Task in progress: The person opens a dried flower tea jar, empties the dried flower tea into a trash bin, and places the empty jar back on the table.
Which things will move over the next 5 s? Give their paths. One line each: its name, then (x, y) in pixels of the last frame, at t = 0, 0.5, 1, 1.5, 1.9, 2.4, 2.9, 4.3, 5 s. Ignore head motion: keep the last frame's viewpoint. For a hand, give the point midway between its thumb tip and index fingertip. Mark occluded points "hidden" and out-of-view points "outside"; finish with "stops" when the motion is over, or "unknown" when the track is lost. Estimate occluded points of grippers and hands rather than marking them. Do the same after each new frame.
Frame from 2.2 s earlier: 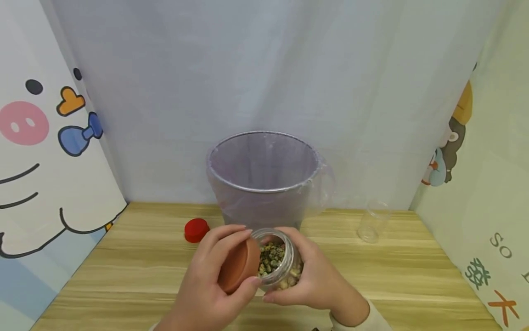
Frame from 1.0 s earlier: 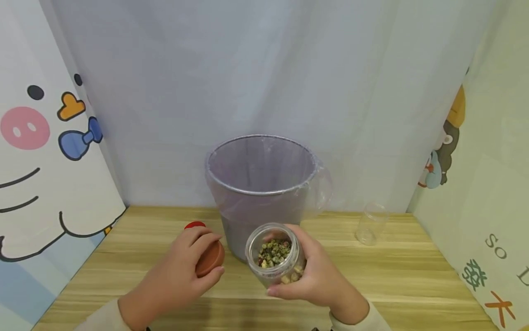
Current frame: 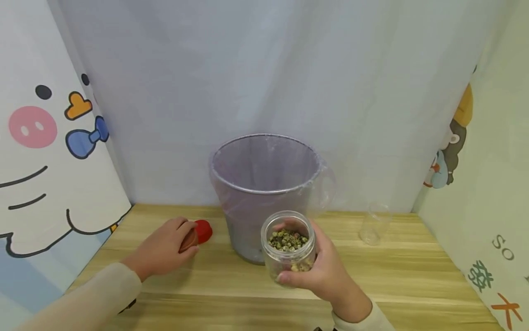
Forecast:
brown jar lid: (187, 240) (171, 231) (158, 228) (163, 228) stops
left hand: (198, 232) (181, 226) (167, 223) (173, 223) (175, 223) (178, 223) (178, 219) (200, 159) (214, 145)

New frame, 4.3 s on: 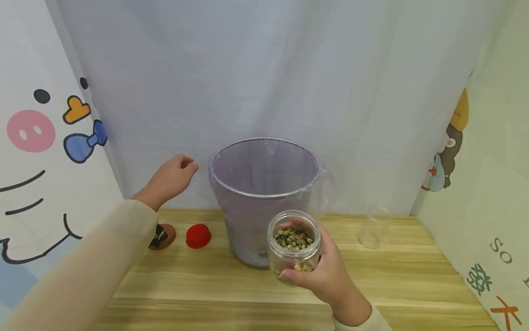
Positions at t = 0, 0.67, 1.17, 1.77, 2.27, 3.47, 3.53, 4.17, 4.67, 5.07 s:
clear plastic jar: (294, 246) (296, 246) (298, 245) (294, 247) (296, 246) (319, 222) (322, 219) (325, 186) (325, 169) (327, 155)
dried flower tea: (294, 246) (296, 246) (298, 245) (294, 247) (296, 246) (318, 224) (321, 222) (328, 195) (331, 175) (334, 161)
left hand: (199, 162) (214, 148) (217, 155) (220, 162) stops
right hand: (281, 240) (284, 239) (286, 239) (281, 241) (284, 239) (303, 214) (305, 211) (311, 182) (310, 169) (315, 158)

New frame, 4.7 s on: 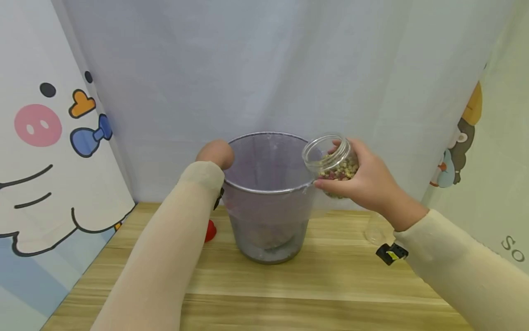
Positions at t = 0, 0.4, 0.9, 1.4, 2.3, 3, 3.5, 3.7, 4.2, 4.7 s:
clear plastic jar: (332, 165) (335, 151) (329, 140) (330, 135) (331, 130) (327, 129) (324, 129) (324, 128) (320, 128) (318, 128)
dried flower tea: (339, 171) (341, 156) (336, 144) (335, 139) (332, 136) (328, 137) (325, 137) (322, 139) (319, 139) (317, 140)
right hand: (317, 165) (322, 154) (320, 147) (322, 142) (323, 134) (320, 131) (319, 134) (319, 134) (318, 132) (316, 124)

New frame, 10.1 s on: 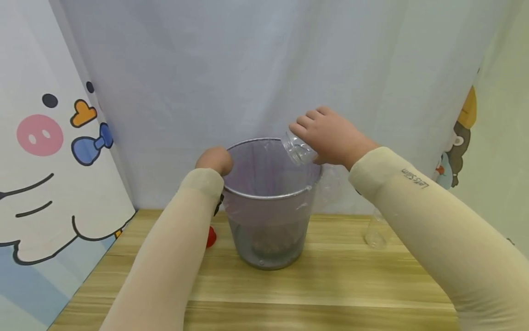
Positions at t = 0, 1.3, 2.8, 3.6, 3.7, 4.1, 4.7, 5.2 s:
clear plastic jar: (303, 145) (319, 134) (348, 161) (346, 189) (345, 191) (341, 206) (337, 218) (336, 225)
right hand: (300, 146) (308, 137) (333, 157) (332, 184) (331, 186) (327, 197) (325, 207) (324, 213)

